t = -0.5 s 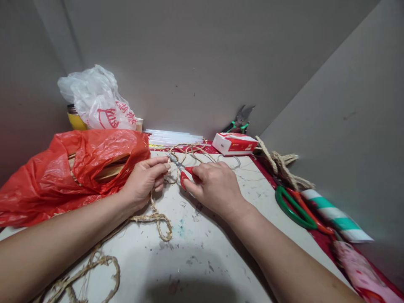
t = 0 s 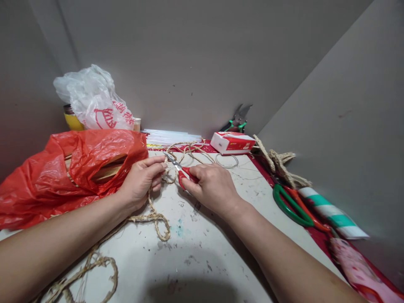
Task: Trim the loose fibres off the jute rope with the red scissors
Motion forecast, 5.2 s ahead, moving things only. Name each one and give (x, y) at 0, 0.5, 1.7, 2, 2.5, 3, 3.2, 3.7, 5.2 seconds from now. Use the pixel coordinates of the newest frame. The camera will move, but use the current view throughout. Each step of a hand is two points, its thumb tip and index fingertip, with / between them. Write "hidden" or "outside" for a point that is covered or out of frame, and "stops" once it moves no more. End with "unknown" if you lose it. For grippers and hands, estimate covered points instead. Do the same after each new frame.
braided jute rope: (150, 202) (150, 204) (153, 195) stops

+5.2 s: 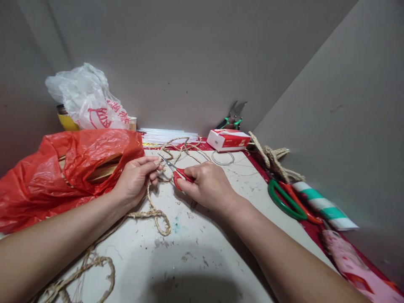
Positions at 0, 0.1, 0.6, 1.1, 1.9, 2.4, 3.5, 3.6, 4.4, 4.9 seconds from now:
small red-handled scissors: (175, 170) (174, 171) (175, 171) (175, 170) (197, 153) (200, 151) (176, 168) stops
braided jute rope: (148, 195) (148, 195) (149, 194) (149, 195) (154, 210) (158, 210) (152, 195) stops
left hand: (164, 164)/(161, 162) (163, 163)/(161, 162) (164, 164)/(160, 162) (164, 165)/(162, 163) (178, 174)/(181, 172) (177, 178)/(181, 173) (162, 162)/(162, 161) (164, 163)/(163, 163) (164, 164)/(163, 164) (164, 162)/(162, 155)
right hand: (181, 178)/(193, 190) (180, 180)/(192, 190) (182, 180)/(195, 191) (182, 179)/(194, 191) (186, 161)/(190, 169) (187, 158)/(194, 170) (178, 180)/(186, 177) (177, 179)/(186, 177) (180, 177)/(190, 187) (179, 178)/(188, 182)

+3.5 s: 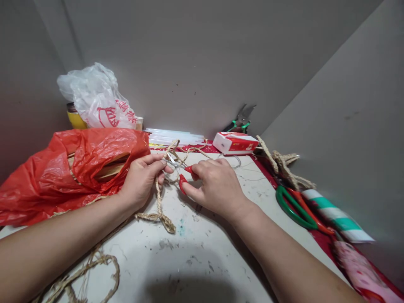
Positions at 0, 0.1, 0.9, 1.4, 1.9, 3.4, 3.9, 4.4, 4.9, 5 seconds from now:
small red-handled scissors: (182, 169) (183, 169) (184, 170) (183, 168) (185, 166) (197, 157) (215, 149) (215, 149) (206, 154) (207, 154)
braided jute rope: (158, 195) (159, 195) (160, 196) (159, 196) (160, 195) (161, 200) (165, 210) (169, 212) (171, 210) (171, 209)
left hand: (169, 162)/(169, 161) (171, 163)/(170, 163) (171, 165)/(170, 165) (171, 163)/(169, 156) (170, 164)/(170, 156) (182, 172)/(176, 173) (189, 178)/(189, 183) (189, 176)/(190, 176) (188, 171)/(188, 174) (188, 172)/(187, 175)
right hand: (184, 181)/(192, 179) (184, 180)/(192, 178) (186, 178)/(196, 189) (185, 179)/(194, 184) (187, 175)/(198, 184) (188, 166)/(188, 172) (202, 155)/(205, 163) (201, 154)/(203, 164) (194, 163)/(195, 167) (195, 163)/(196, 167)

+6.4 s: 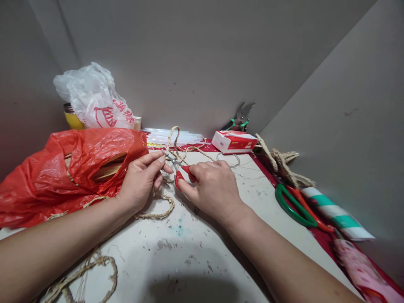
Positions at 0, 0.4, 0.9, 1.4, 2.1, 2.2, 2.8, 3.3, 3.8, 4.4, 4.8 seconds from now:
small red-handled scissors: (179, 167) (180, 168) (190, 160) (198, 154) (203, 153) (198, 159) (200, 154) (209, 149) (204, 152) (181, 168) (181, 167)
braided jute rope: (168, 199) (167, 199) (168, 200) (173, 210) (165, 196) (164, 197) (163, 213) (168, 216) (161, 213) (162, 201) (163, 202)
left hand: (168, 159)/(168, 156) (168, 160)/(166, 155) (169, 159)/(166, 157) (184, 178)/(189, 182) (179, 170)/(178, 171) (179, 169)/(178, 172) (186, 180)/(187, 183) (187, 180)/(190, 177) (179, 170)/(179, 170) (165, 162)/(164, 158) (165, 161)/(165, 158)
right hand: (180, 177)/(190, 181) (183, 177)/(191, 187) (187, 170)/(197, 184) (187, 163)/(190, 169) (191, 165)/(193, 171) (189, 171)/(193, 179) (187, 166)/(189, 169) (198, 156)/(202, 168) (195, 157)/(202, 170) (184, 177)/(192, 180) (185, 178)/(195, 185)

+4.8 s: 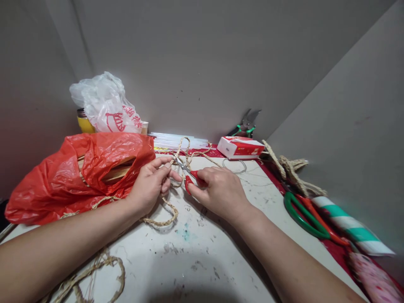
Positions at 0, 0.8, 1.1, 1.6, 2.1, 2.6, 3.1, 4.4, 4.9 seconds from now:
small red-handled scissors: (188, 172) (188, 171) (203, 160) (208, 158) (219, 154) (187, 174) stops
braided jute rope: (170, 205) (170, 205) (172, 206) (173, 215) (168, 211) (162, 205) (162, 202) stops
left hand: (173, 165)/(172, 162) (174, 165)/(173, 162) (181, 169)/(181, 167) (191, 181)/(198, 191) (187, 176)/(190, 181) (176, 168)/(177, 177) (175, 165)/(176, 169) (176, 165)/(175, 158) (175, 164)/(175, 157)
right hand: (191, 182)/(201, 189) (193, 181)/(202, 192) (193, 170)/(199, 181) (197, 166)/(198, 172) (206, 159)/(206, 169) (189, 184)/(196, 185) (190, 181)/(198, 179) (190, 181)/(199, 187) (192, 180)/(199, 193)

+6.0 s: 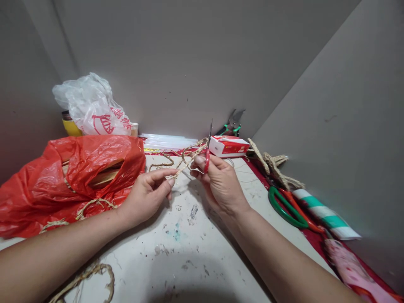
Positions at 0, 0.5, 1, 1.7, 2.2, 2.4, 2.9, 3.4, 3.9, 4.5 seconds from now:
small red-handled scissors: (208, 152) (190, 162) (186, 164) (188, 165) (178, 172) (177, 172) (176, 173) (188, 158) (215, 146) (216, 146)
braided jute rope: (177, 173) (177, 178) (176, 177) (169, 169) (157, 204) (157, 205) (157, 203) (165, 223) (186, 179) (183, 177)
left hand: (175, 181)/(180, 174) (180, 185)/(182, 172) (177, 184)/(180, 170) (172, 172)/(171, 168) (165, 166)/(163, 168) (164, 166)/(162, 168) (163, 165)/(161, 167) (181, 178)/(181, 180) (188, 187)/(182, 188) (183, 185)/(181, 193)
right hand: (196, 157)/(195, 161) (179, 172)/(181, 175) (178, 177)/(179, 181) (187, 176)/(190, 184) (181, 182)/(187, 179) (179, 184)/(188, 182) (181, 182)/(188, 188) (183, 166)/(182, 174) (205, 147)/(202, 158) (211, 142)/(205, 154)

